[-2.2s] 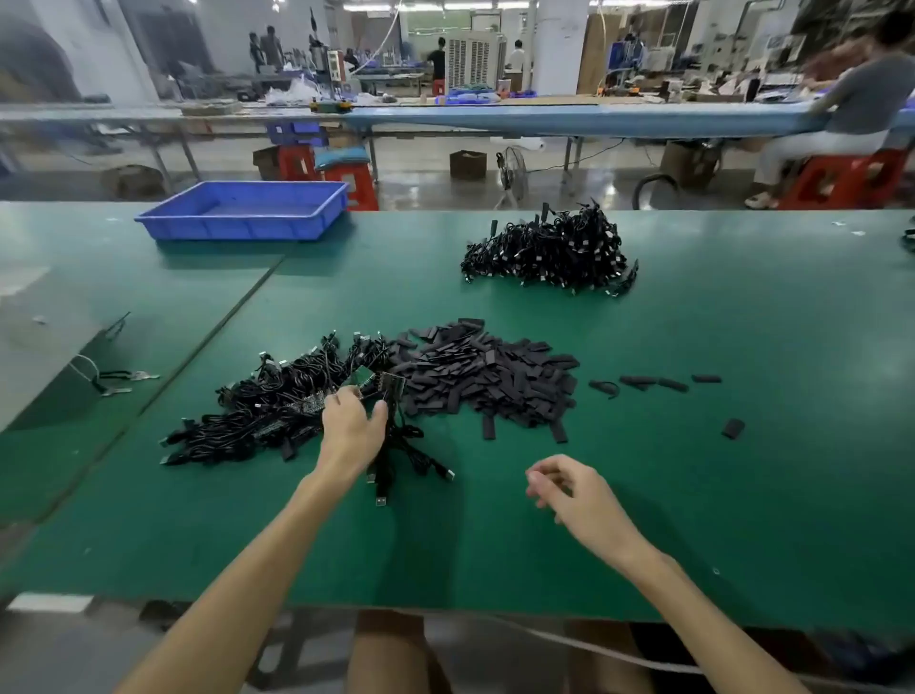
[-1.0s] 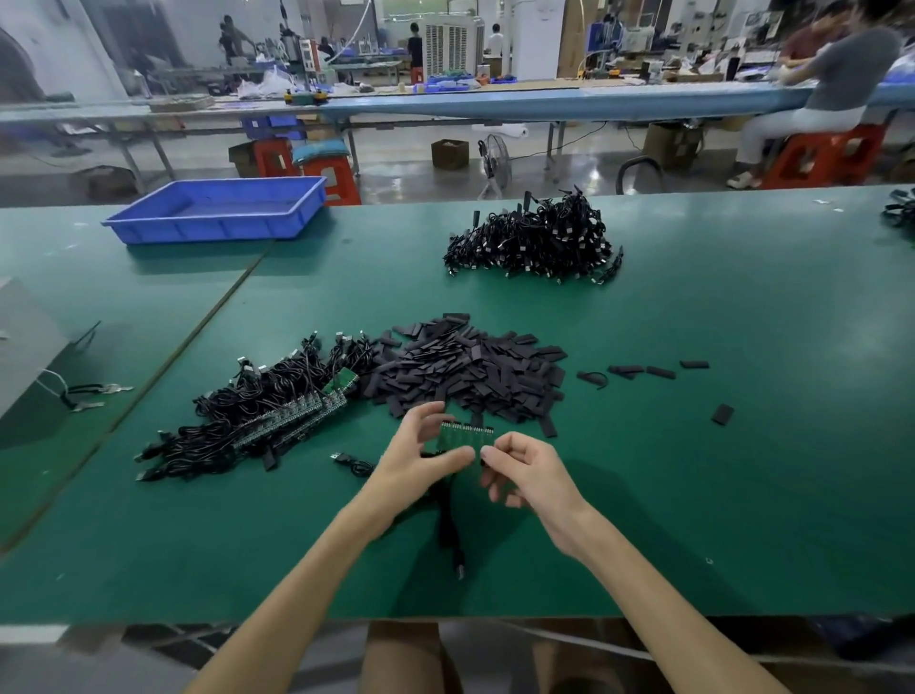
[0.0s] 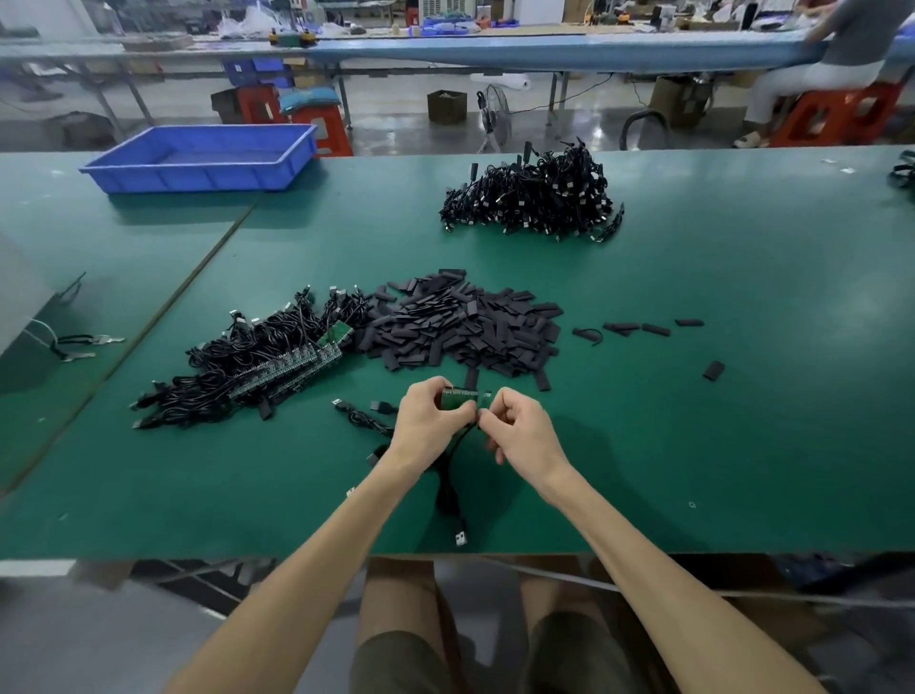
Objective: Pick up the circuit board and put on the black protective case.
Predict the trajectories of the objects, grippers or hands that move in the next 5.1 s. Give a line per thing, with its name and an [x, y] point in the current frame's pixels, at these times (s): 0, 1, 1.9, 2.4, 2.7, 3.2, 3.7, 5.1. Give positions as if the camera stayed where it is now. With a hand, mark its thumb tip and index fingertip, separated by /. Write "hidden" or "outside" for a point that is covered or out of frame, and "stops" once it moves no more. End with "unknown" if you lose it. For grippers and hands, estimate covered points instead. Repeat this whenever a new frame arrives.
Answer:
green circuit board panel with black cables: [459, 401] [382, 392] stops
small circuit board with black USB cable: hidden [487, 447] [488, 451] [490, 471] [499, 473] [518, 475] [521, 472] [534, 479]
black protective sleeve: hidden hidden [499, 374] [484, 389] [475, 384] [474, 385] [469, 403] [479, 403]
left hand: [474, 403]/[453, 414] [481, 380]/[463, 379] [499, 384]/[501, 378] [486, 398]/[495, 387] [475, 388]/[484, 381] [482, 389]/[479, 394] [485, 406]/[489, 402] [484, 414]/[481, 394]
right hand: [480, 412]/[493, 428] [530, 394]/[528, 401] [517, 401]/[523, 389] [506, 408]/[503, 393] [507, 409]/[506, 404] [509, 407]/[505, 404] [515, 404]/[510, 400] [512, 406]/[510, 420]

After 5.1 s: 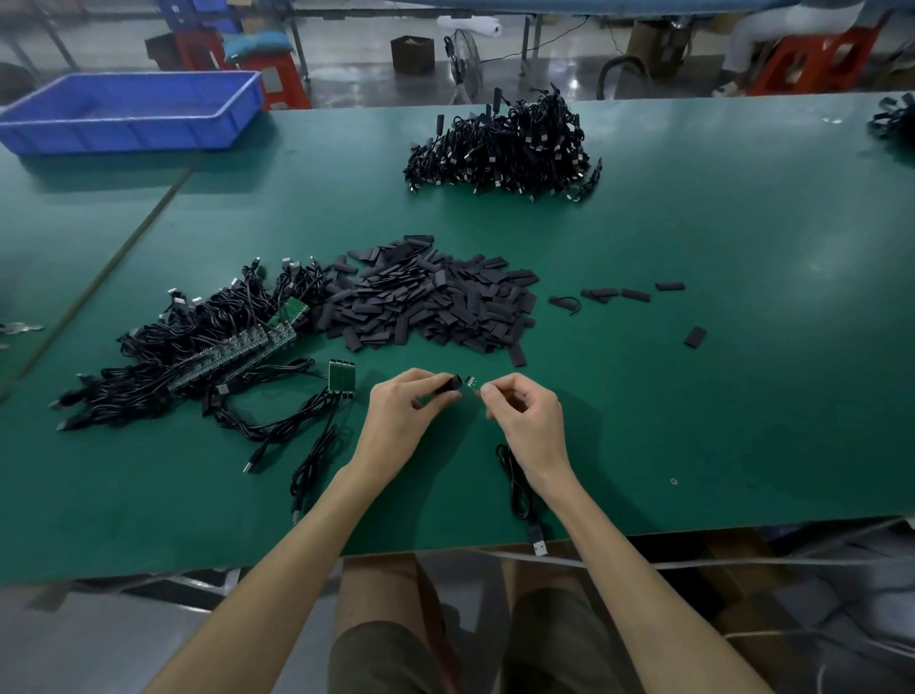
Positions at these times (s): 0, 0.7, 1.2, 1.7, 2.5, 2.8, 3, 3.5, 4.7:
black protective sleeve: [449, 385] [455, 389] [456, 397] [458, 396] [458, 396] [459, 399] stops
left hand: [455, 397]/[451, 375] [449, 400]/[454, 384] [438, 410]/[453, 388] [445, 411]/[456, 389] [450, 389]/[456, 390] [452, 396]/[461, 393] [451, 396]/[460, 392] [450, 397]/[459, 392] [450, 398]/[456, 402]
right hand: [485, 387]/[483, 403] [478, 395]/[476, 406] [467, 395]/[469, 388] [480, 394]/[479, 401] [474, 405]/[477, 401] [469, 413]/[472, 405] stops

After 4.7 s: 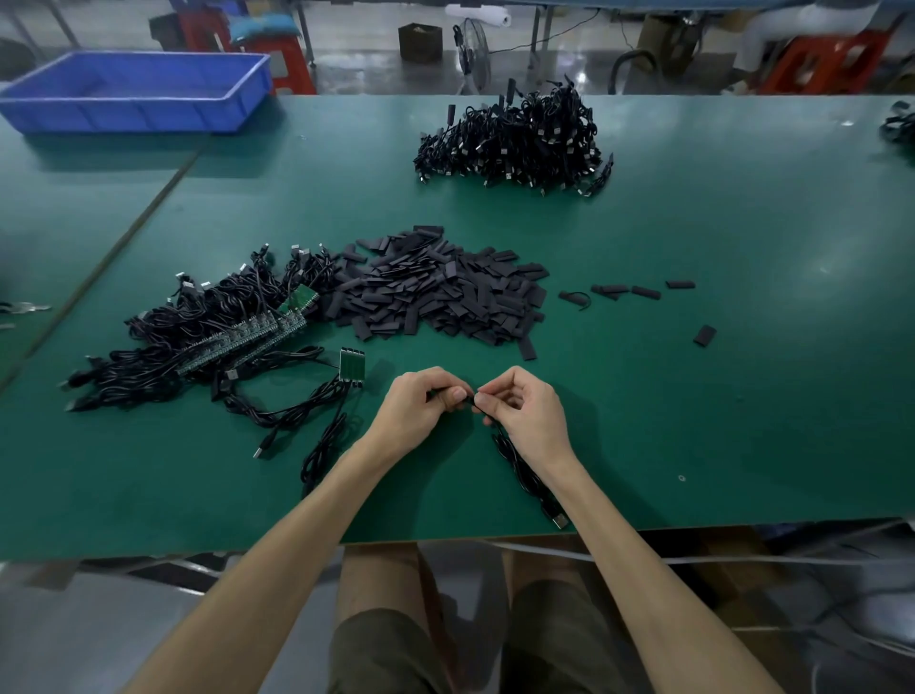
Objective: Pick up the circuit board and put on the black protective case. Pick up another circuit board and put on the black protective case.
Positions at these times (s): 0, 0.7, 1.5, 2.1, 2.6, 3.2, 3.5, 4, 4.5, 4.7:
green circuit board panel with black cables: [352, 366] [352, 366] [352, 366] [352, 366] [352, 366] [352, 366] [352, 366] [359, 361] [472, 371] [476, 381]
small circuit board with black USB cable: [512, 455] [511, 453] [516, 452] [518, 453] [529, 455] [528, 455] [534, 454] [670, 422] [656, 404] [656, 404]
black protective sleeve: [467, 396] [470, 394] [471, 391] [473, 393] [470, 390] [473, 390] [481, 385] [635, 345] [643, 344] [643, 344]
left hand: [460, 390]/[466, 394] [461, 388]/[472, 387] [458, 388]/[470, 383] [459, 394]/[468, 387] [452, 382]/[470, 375] [454, 387]/[466, 379] [453, 385]/[465, 375] [364, 360]/[361, 360] [475, 363]/[474, 358] [482, 374]/[481, 370]
right hand: [475, 399]/[486, 398] [479, 394]/[489, 395] [491, 390]/[486, 390] [491, 391]/[485, 392] [495, 388]/[486, 390] [494, 391]/[486, 393] [506, 387]/[499, 390] [657, 352]/[648, 353] [514, 377]/[514, 362] [490, 390]/[493, 386]

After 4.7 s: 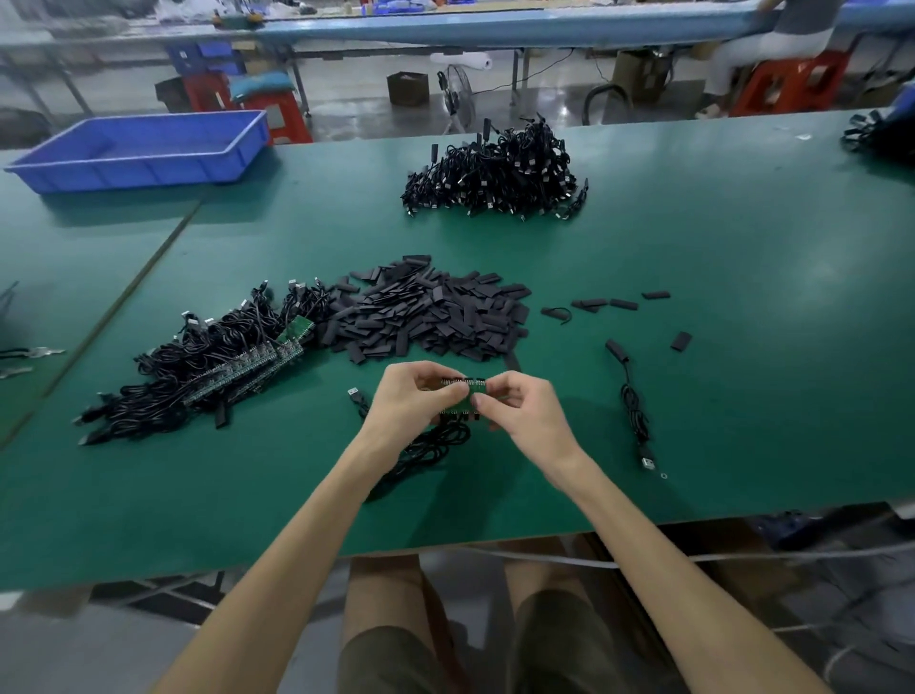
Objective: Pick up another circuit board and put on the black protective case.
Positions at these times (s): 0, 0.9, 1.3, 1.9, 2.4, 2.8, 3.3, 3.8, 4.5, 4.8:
green circuit board panel with black cables: [460, 392] [456, 406] [386, 389] [395, 396] stops
small circuit board with black USB cable: hidden hidden [488, 403] [512, 423] [506, 427] [509, 431] [508, 440] [506, 442] stops
left hand: [465, 385]/[465, 382] [463, 400]/[459, 401] [391, 379]/[394, 376] [478, 386]/[513, 350] [503, 398]/[499, 396] [498, 392]/[494, 395] [502, 405]/[505, 399] [497, 400]/[490, 396] [485, 405]/[485, 392] [475, 414]/[485, 389]
right hand: [475, 400]/[478, 397] [471, 410]/[478, 415] [537, 373]/[534, 365] [549, 379]/[541, 381] [540, 381]/[538, 388] [521, 393]/[519, 391] [518, 395]/[517, 402] [517, 394]/[512, 388] [514, 399]/[518, 405] [509, 402]/[512, 409]

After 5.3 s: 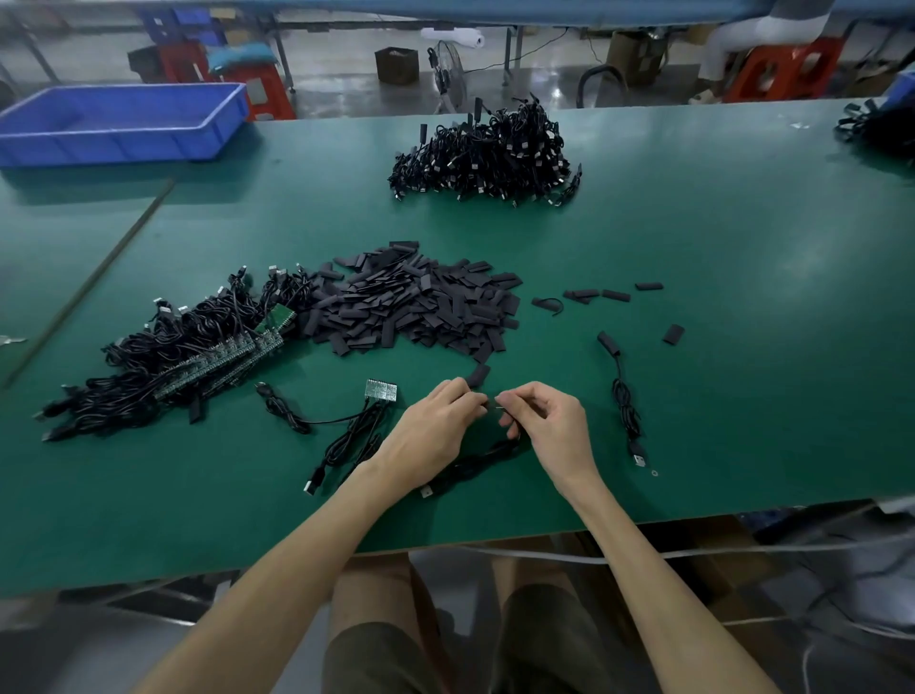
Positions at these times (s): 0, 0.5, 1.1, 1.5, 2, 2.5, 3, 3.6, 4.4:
small circuit board with black USB cable: [492, 455] [486, 452] [493, 455] [495, 461] [498, 458] [499, 458] [503, 462] [507, 463] [527, 459]
left hand: [476, 411]/[480, 401] [464, 397]/[470, 405] [469, 388]/[467, 410] [473, 399]/[477, 414] [472, 395]/[478, 405] [470, 397]/[480, 399] [470, 402]/[479, 404] [473, 405]/[482, 407] [470, 392]/[489, 392]
right hand: [501, 394]/[499, 404] [497, 402]/[499, 385] [495, 407]/[495, 404] [491, 412]/[491, 407] [490, 409]/[488, 403] [492, 404]/[494, 403] [488, 413]/[494, 408] [484, 413]/[493, 410] [501, 400]/[504, 400]

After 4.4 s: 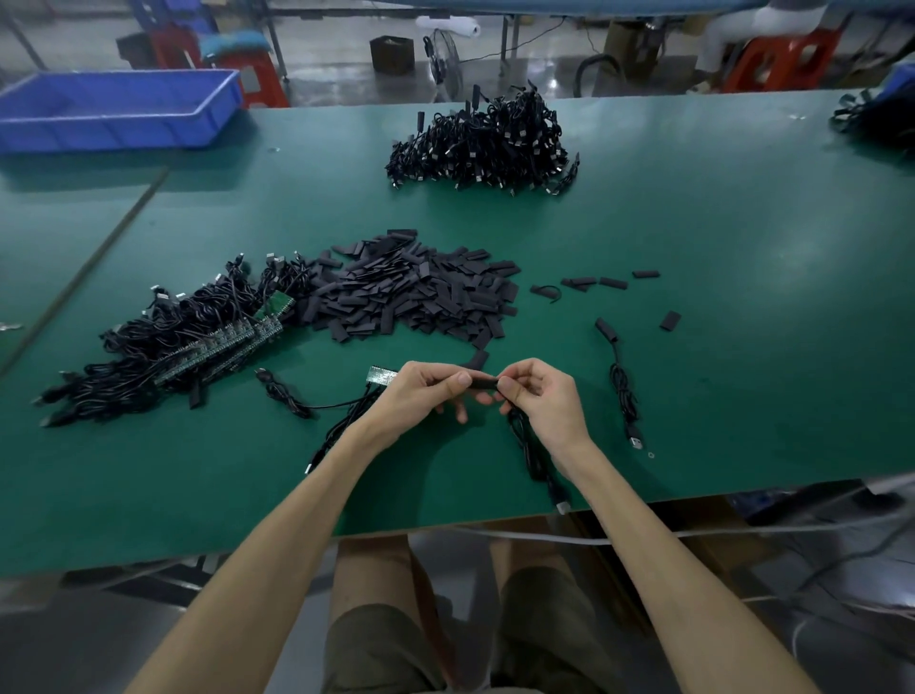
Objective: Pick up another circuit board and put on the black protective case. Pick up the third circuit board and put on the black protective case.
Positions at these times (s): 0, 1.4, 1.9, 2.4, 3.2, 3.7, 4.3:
green circuit board panel with black cables: [380, 376] [389, 379] [430, 374] [434, 382] [383, 382] [353, 381] [353, 381]
small circuit board with black USB cable: [526, 441] [593, 405] [598, 397] stops
small circuit board with black USB cable: hidden hidden hidden hidden [487, 411] [481, 431] [486, 445]
black protective sleeve: [483, 381] [587, 347] stops
left hand: [470, 375]/[488, 376] [391, 377]/[381, 367] [433, 375]/[436, 365] [438, 385]/[435, 374] [332, 380]/[348, 358] [464, 370]/[452, 362] [443, 380]/[450, 370]
right hand: [500, 384]/[503, 384] [601, 348]/[605, 341] [447, 389]/[445, 382] [449, 392]/[453, 399] [530, 355]/[519, 358] [510, 369]/[496, 373] [495, 379]/[493, 387]

